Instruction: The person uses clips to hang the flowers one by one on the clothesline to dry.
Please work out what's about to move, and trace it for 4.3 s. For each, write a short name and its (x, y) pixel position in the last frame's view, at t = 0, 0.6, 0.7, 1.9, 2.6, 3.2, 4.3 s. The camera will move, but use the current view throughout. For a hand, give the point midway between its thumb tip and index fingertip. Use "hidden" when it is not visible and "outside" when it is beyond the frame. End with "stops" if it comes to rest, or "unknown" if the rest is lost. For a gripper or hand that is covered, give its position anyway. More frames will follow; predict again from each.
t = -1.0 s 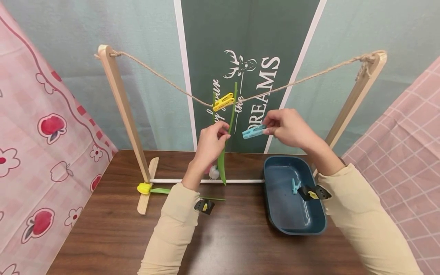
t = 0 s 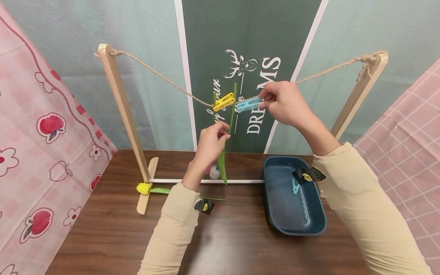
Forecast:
light blue clothespin: (249, 105) (248, 96) (248, 96) (247, 101) stops
right hand: (266, 101) (267, 90) (268, 90) (264, 93) (262, 94) (261, 94) (262, 98)

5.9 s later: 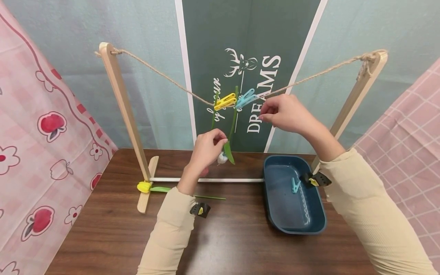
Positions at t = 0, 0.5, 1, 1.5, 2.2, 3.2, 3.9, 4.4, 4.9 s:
left hand: (230, 140) (226, 143) (220, 147) (214, 149) (204, 156) (194, 173) (191, 180) stops
right hand: (267, 117) (269, 124) (274, 133) (283, 143) (293, 157) (298, 173) (298, 178) (298, 180) (298, 182)

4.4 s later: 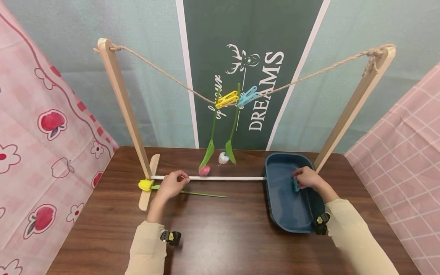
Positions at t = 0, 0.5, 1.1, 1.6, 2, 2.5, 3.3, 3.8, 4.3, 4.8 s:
light blue clothespin: (296, 184) (296, 185) (295, 187) (295, 186) (294, 184) (292, 180) (282, 174) (275, 174) (266, 174) (258, 177)
left hand: (191, 181) (191, 182) (191, 182) (192, 182) (192, 182) (192, 181) (197, 182) (205, 183) (213, 183) (221, 183)
right hand: (301, 179) (300, 181) (302, 182) (302, 180) (302, 177) (300, 172) (289, 167) (282, 165) (273, 167) (265, 169)

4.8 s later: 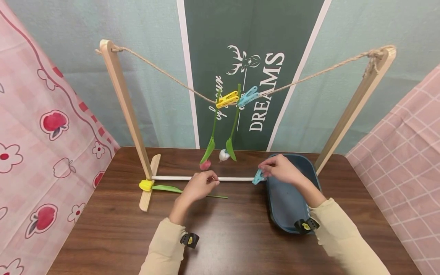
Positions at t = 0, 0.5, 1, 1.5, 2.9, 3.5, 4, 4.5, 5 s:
light blue clothespin: (258, 177) (250, 179) (244, 180) (241, 179) (239, 179) stops
left hand: (222, 183) (233, 182) (240, 184) (242, 186) (238, 184) stops
right hand: (266, 169) (258, 172) (253, 174) (250, 176) stops

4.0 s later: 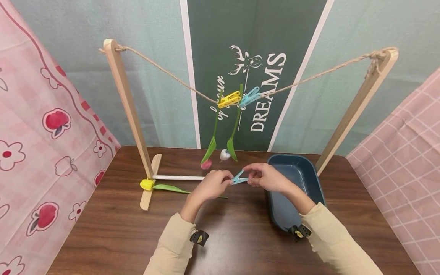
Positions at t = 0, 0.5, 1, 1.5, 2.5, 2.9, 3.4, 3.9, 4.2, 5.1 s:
left hand: (237, 183) (238, 182) (237, 182) (237, 183) (237, 181) (232, 182) (220, 187) (210, 191) (208, 191) (205, 194)

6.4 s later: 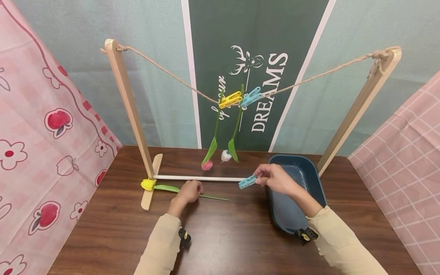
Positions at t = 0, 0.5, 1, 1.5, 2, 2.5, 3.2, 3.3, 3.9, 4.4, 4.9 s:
yellow tulip with green stem: (181, 191) (182, 191) (182, 190) (183, 189) (186, 187) (191, 187) (200, 182) (202, 182) (209, 179) (214, 176) (215, 175)
left hand: (201, 195) (200, 196) (201, 193) (204, 190) (208, 187) (210, 185) (215, 178) (215, 177) (219, 173) (224, 172) (226, 170)

